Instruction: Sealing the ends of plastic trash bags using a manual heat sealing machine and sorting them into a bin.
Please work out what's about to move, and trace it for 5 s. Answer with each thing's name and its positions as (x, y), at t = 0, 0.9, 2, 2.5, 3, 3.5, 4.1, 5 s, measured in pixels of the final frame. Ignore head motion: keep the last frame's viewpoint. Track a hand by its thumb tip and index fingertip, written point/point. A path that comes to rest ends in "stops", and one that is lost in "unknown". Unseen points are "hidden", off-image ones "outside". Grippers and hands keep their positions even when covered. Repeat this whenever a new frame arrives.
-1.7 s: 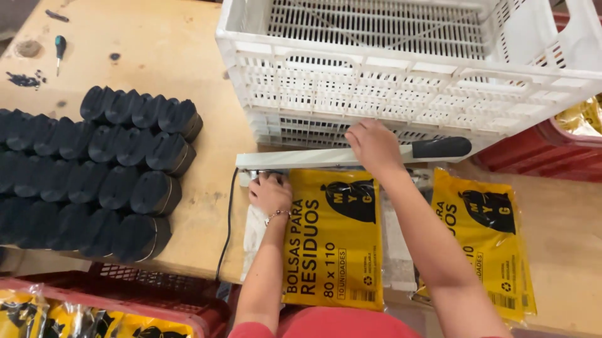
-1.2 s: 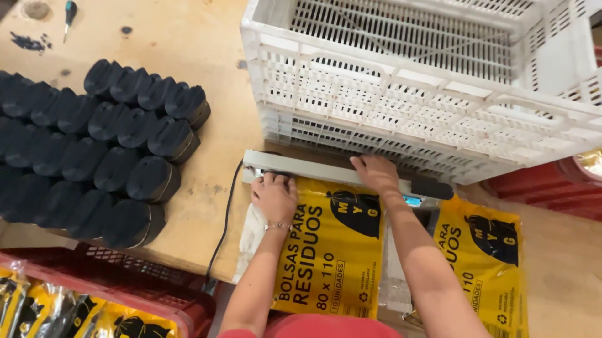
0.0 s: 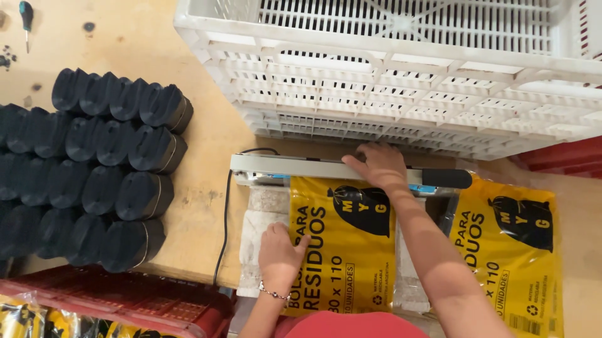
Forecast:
heat sealer lever with black handle: (350, 171) (358, 172) (376, 166) stops
yellow trash bag pack: (341, 246) (338, 235) (496, 260) stops
yellow trash bag pack: hidden outside outside outside outside outside (348, 292) (369, 292)
left hand: (310, 236)/(287, 233) (302, 230)/(290, 232) (193, 311)/(191, 311) (95, 335)/(87, 336) outside outside (298, 217)/(284, 203) (323, 265)/(316, 230)
right hand: (343, 158)/(358, 157) (365, 148)/(367, 155) unknown

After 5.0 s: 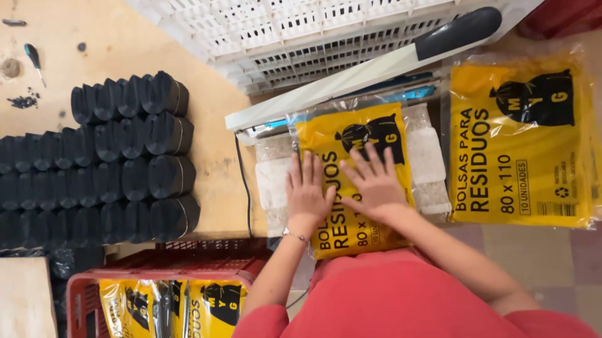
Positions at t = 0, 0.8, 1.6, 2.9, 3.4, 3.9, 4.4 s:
heat sealer lever with black handle: (365, 74) (365, 74) (365, 74) (365, 74) (355, 74) (343, 99) (344, 100)
yellow trash bag pack: (356, 178) (353, 184) (351, 179) (349, 175) (347, 172) (341, 179) (339, 166)
left hand: (333, 189)/(318, 159) (286, 129)/(279, 132) (283, 130)/(279, 135) (282, 129)/(280, 136) (283, 128)/(280, 135) (284, 130)/(281, 136) (316, 176)/(292, 174)
right hand: (340, 202)/(341, 165) (348, 174)/(358, 135) (413, 130)/(423, 119) (388, 103)/(394, 101) (337, 84)/(345, 82) (331, 80)/(347, 84) (326, 91)/(347, 77)

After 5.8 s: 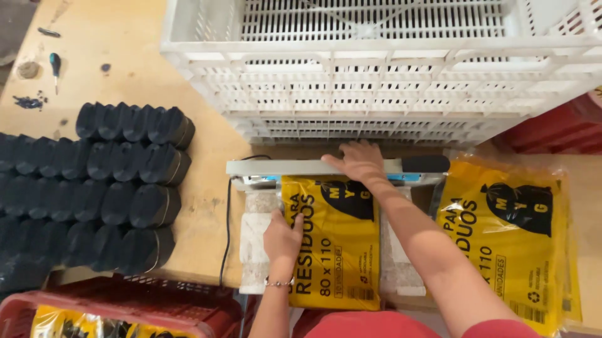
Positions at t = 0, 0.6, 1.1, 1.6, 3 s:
heat sealer lever with black handle: (339, 167) (349, 156) (342, 153) stops
yellow trash bag pack: (332, 242) (335, 239) (395, 287) (543, 324) outside
stack of yellow trash bag packs: (570, 263) (570, 263) (570, 263) (570, 263) outside
left hand: (302, 216)/(286, 221) (298, 225)/(290, 224) (343, 295)/(339, 277) (467, 300)/(455, 305) unknown
right hand: (323, 155)/(342, 153) (336, 128)/(336, 137) (428, 257)/(426, 258) outside outside

